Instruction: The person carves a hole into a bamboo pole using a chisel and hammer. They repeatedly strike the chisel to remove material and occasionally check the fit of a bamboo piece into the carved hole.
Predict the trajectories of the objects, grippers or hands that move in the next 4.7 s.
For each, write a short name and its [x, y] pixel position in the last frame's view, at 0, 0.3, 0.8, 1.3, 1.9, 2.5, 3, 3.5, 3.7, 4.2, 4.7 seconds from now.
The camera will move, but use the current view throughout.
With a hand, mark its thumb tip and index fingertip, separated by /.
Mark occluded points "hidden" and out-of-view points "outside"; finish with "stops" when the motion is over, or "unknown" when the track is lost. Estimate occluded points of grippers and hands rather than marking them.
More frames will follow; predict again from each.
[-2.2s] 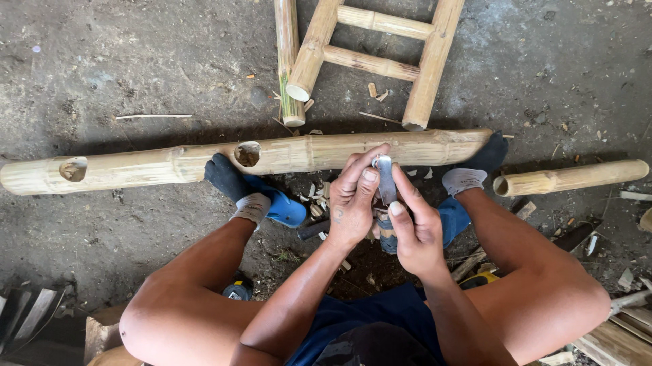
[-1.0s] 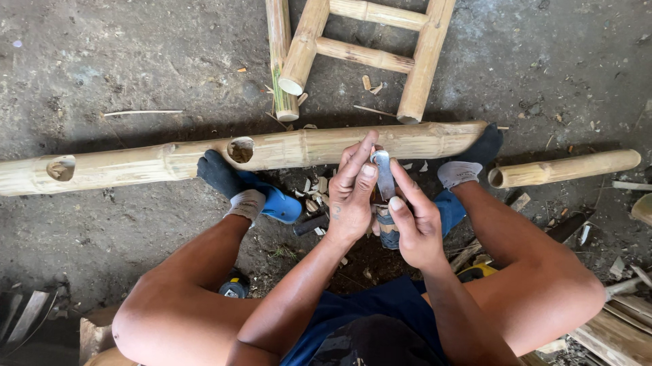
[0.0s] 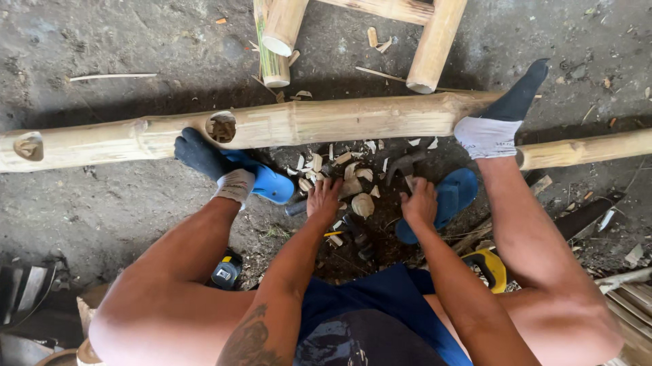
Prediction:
long bamboo pole with holes: [244, 128] [244, 128] [234, 131] [225, 135] stops
large chisel with pale wooden handle: [326, 197] [308, 189] [228, 120] [207, 131] [233, 168] [216, 94] [212, 97] [145, 109] [162, 115] [175, 135] [148, 151]
claw hammer with wooden handle: [412, 186] [405, 186] [405, 186] [407, 199] [388, 171] [378, 144] [372, 148] [166, 29] [169, 101] [78, 152] [62, 160]
left hand: [340, 203]/[341, 179] [340, 189]/[333, 154] [310, 145]/[293, 127] [288, 124]/[277, 116] [294, 100]/[286, 90] [291, 93]/[282, 91] [322, 87]/[318, 83] [312, 90]/[308, 89] [307, 93]/[303, 86] [312, 100]/[305, 93] [309, 100]/[300, 89]
right hand: [404, 193]/[416, 182] [400, 162]/[417, 135] [389, 148]/[389, 105] [393, 171]/[407, 154] [391, 162]/[393, 160] [384, 152]/[385, 153] [378, 151]/[382, 153] [360, 62]/[349, 28] [322, 102]/[317, 84] [293, 115]/[287, 101] [293, 114]/[286, 99]

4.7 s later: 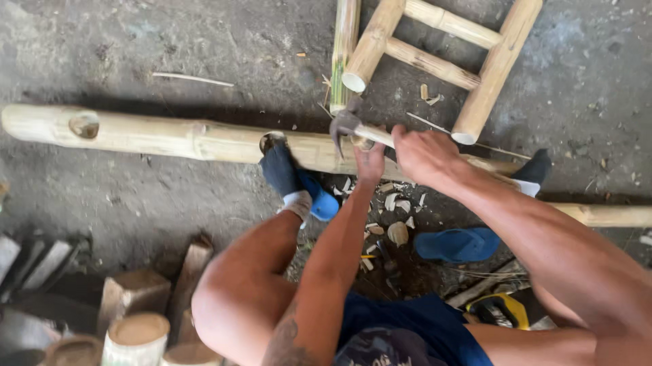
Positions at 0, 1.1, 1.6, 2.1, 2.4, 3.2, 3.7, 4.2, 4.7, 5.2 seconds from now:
large chisel with pale wooden handle: [369, 147] [376, 146] [378, 141] [382, 137] [397, 123] [430, 107] [472, 141] [473, 156] [472, 154] [462, 154]
claw hammer with wooden handle: [387, 139] [412, 148] [458, 192] [432, 142] [439, 147] [515, 195] [644, 242] outside outside outside
left hand: [384, 133]/[377, 123] [388, 141]/[380, 129] [376, 124]/[376, 125] [377, 122]/[376, 124] [402, 99]/[402, 103] [457, 100]/[443, 78] [492, 154]/[498, 131] [479, 170]/[486, 148] [477, 169]/[481, 150] [467, 169]/[473, 148]
right hand: [409, 141]/[401, 128] [426, 165]/[426, 152] [447, 208]/[449, 204] [420, 150]/[426, 151] [428, 154]/[433, 151] [491, 199]/[496, 192] [648, 211]/[648, 210] outside outside/[644, 200] outside/[647, 211]

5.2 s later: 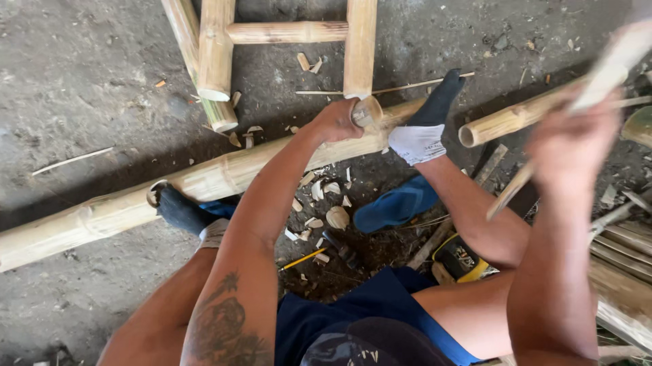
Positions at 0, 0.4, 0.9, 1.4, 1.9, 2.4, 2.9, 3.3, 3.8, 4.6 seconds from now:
large chisel with pale wooden handle: [352, 119] [354, 123] [349, 141] [299, 95] [248, 136] [277, 122] [252, 138] [247, 143] [255, 137] [264, 146]
claw hammer with wooden handle: [581, 104] [435, 139] [397, 154] [393, 171] [377, 177] [377, 176] [293, 110] [161, 132] [169, 126] [251, 155]
left hand: [362, 134]/[363, 107] [362, 138]/[365, 105] [350, 159]/[361, 123] [305, 74]/[284, 61] [246, 114]/[226, 114] [287, 112]/[275, 101] [275, 130]/[267, 122] [267, 134]/[258, 127] [272, 130]/[265, 122] [272, 136]/[261, 125]
right hand: [548, 112]/[539, 113] [425, 155]/[436, 139] [391, 166]/[393, 162] [383, 182]/[386, 179] [368, 190]/[370, 187] [367, 186]/[371, 184] [307, 141]/[300, 115] [224, 157]/[208, 141] [225, 155]/[214, 139] [254, 156]/[242, 126]

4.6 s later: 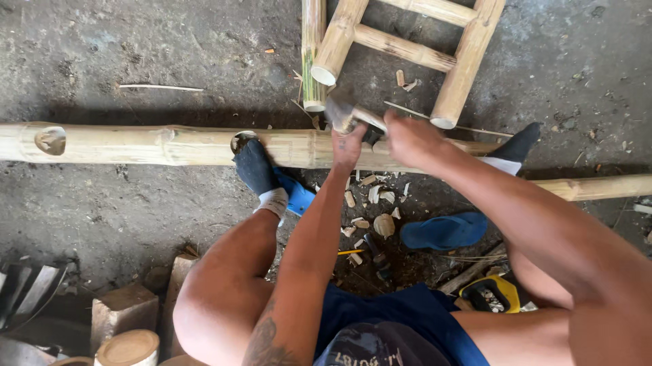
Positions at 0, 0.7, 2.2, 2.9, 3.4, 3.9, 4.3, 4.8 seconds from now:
large chisel with pale wooden handle: [354, 129] [353, 131] [431, 104] [450, 115] [452, 120] [455, 123] [453, 127] [449, 132]
claw hammer with wooden handle: [379, 123] [405, 126] [478, 191] [561, 137] [562, 148] [608, 160] outside outside
left hand: [365, 123]/[358, 110] [362, 119]/[359, 113] [457, 102]/[449, 82] [470, 128]/[469, 105] [461, 138]/[465, 111] [461, 138]/[465, 115] [458, 142]/[462, 121] [453, 145]/[457, 119]
right hand: [384, 124]/[381, 97] [419, 144]/[423, 133] [464, 198]/[467, 195] [554, 132]/[554, 125] [558, 147]/[556, 141] [570, 152]/[574, 148] [617, 145]/[604, 146] [618, 158]/[618, 158]

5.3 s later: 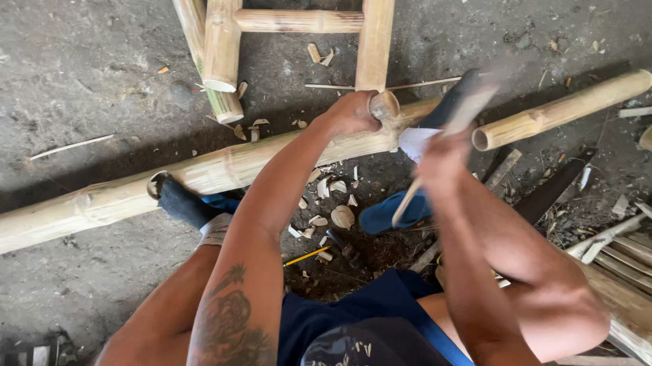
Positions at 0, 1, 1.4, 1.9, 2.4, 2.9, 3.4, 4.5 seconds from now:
large chisel with pale wooden handle: [368, 113] [245, 154] [248, 151] [252, 157] [257, 165] [252, 159] [264, 164] [265, 157]
claw hammer with wooden handle: [455, 126] [378, 174] [373, 177] [349, 168] [234, 180] [225, 183] [242, 191] [262, 157]
left hand: [374, 129]/[375, 102] [244, 139]/[230, 139] [252, 138]/[240, 135] [254, 142]/[248, 142] [264, 146]/[256, 145] [265, 149]/[254, 142] [273, 152]/[262, 145] [278, 146]/[270, 140]
right hand: [402, 154]/[406, 154] [367, 186]/[370, 182] [363, 189]/[366, 185] [338, 182]/[338, 173] [253, 185]/[242, 161] [254, 191]/[247, 178] [259, 189]/[251, 177] [283, 160]/[282, 150]

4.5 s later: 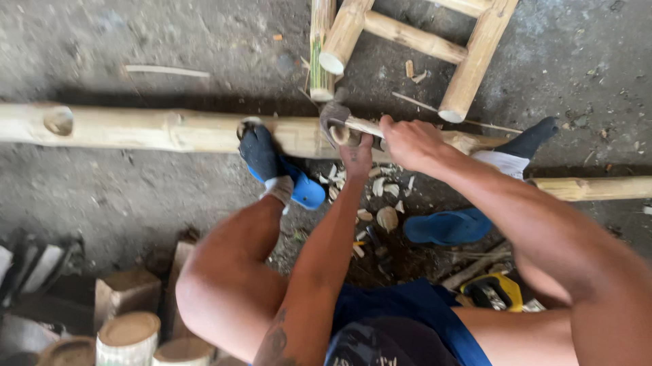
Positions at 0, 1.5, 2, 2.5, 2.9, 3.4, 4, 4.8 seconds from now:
large chisel with pale wooden handle: [354, 137] [354, 117] [398, 65] [444, 109] [445, 108] [448, 121] [442, 112] [453, 133]
claw hammer with wooden handle: [375, 129] [423, 122] [424, 128] [488, 183] [552, 180] [497, 174] [512, 165] outside
left hand: [369, 132]/[364, 124] [353, 100]/[336, 97] [426, 71]/[408, 47] [465, 112]/[465, 85] [463, 114]/[466, 89] [467, 131]/[479, 107] [460, 127]/[471, 105] [462, 153]/[475, 128]
right hand: [394, 138]/[394, 130] [416, 126]/[419, 125] [417, 133]/[419, 132] [475, 187]/[479, 185] [528, 184]/[538, 183] [488, 178]/[496, 170] [497, 172]/[506, 165] outside

